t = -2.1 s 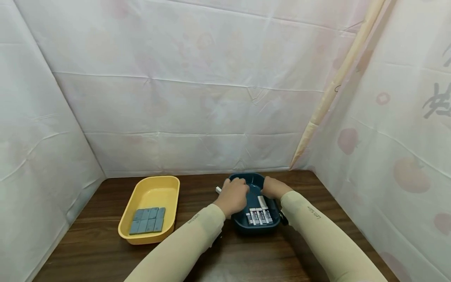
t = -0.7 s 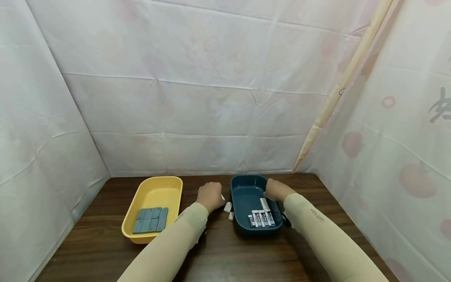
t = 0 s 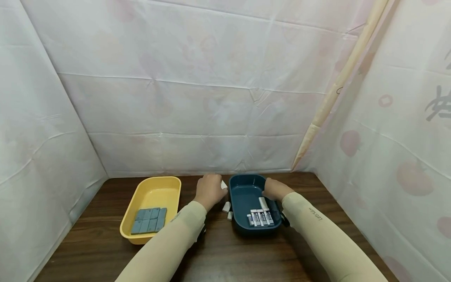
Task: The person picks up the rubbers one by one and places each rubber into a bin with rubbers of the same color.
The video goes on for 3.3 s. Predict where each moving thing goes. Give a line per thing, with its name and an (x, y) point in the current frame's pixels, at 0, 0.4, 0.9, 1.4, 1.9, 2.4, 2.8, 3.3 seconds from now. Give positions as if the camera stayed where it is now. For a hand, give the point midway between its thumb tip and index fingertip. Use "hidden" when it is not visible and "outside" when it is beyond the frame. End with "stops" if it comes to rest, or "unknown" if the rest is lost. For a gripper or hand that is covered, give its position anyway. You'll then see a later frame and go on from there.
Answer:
white rubber: (223, 185) (240, 185) (252, 200) (255, 201) stops
left hand: (222, 190) (239, 190) (251, 202) (251, 207) (252, 215) (253, 218) (252, 204) (225, 191)

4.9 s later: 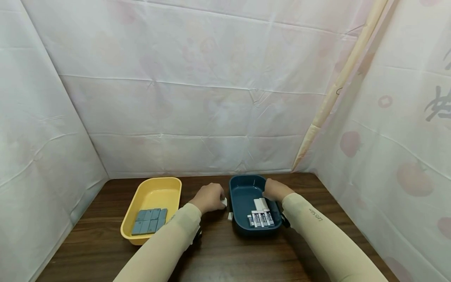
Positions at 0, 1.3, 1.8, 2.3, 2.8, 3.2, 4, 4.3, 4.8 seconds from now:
white rubber: (224, 202) (250, 201) (251, 206) stops
left hand: (223, 206) (249, 206) (247, 206) (248, 209) (248, 210) (229, 194) (229, 218) stops

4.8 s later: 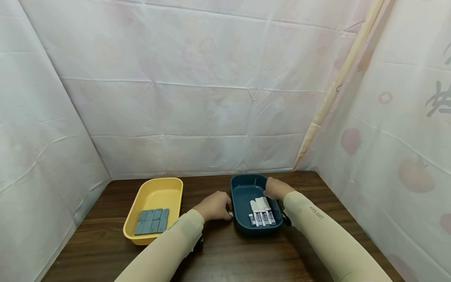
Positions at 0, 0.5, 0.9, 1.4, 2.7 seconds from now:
small white rubber: (231, 214) (229, 210) (224, 187) (243, 196) hidden
left hand: (229, 219) (227, 214) (224, 192) (243, 201) (249, 209)

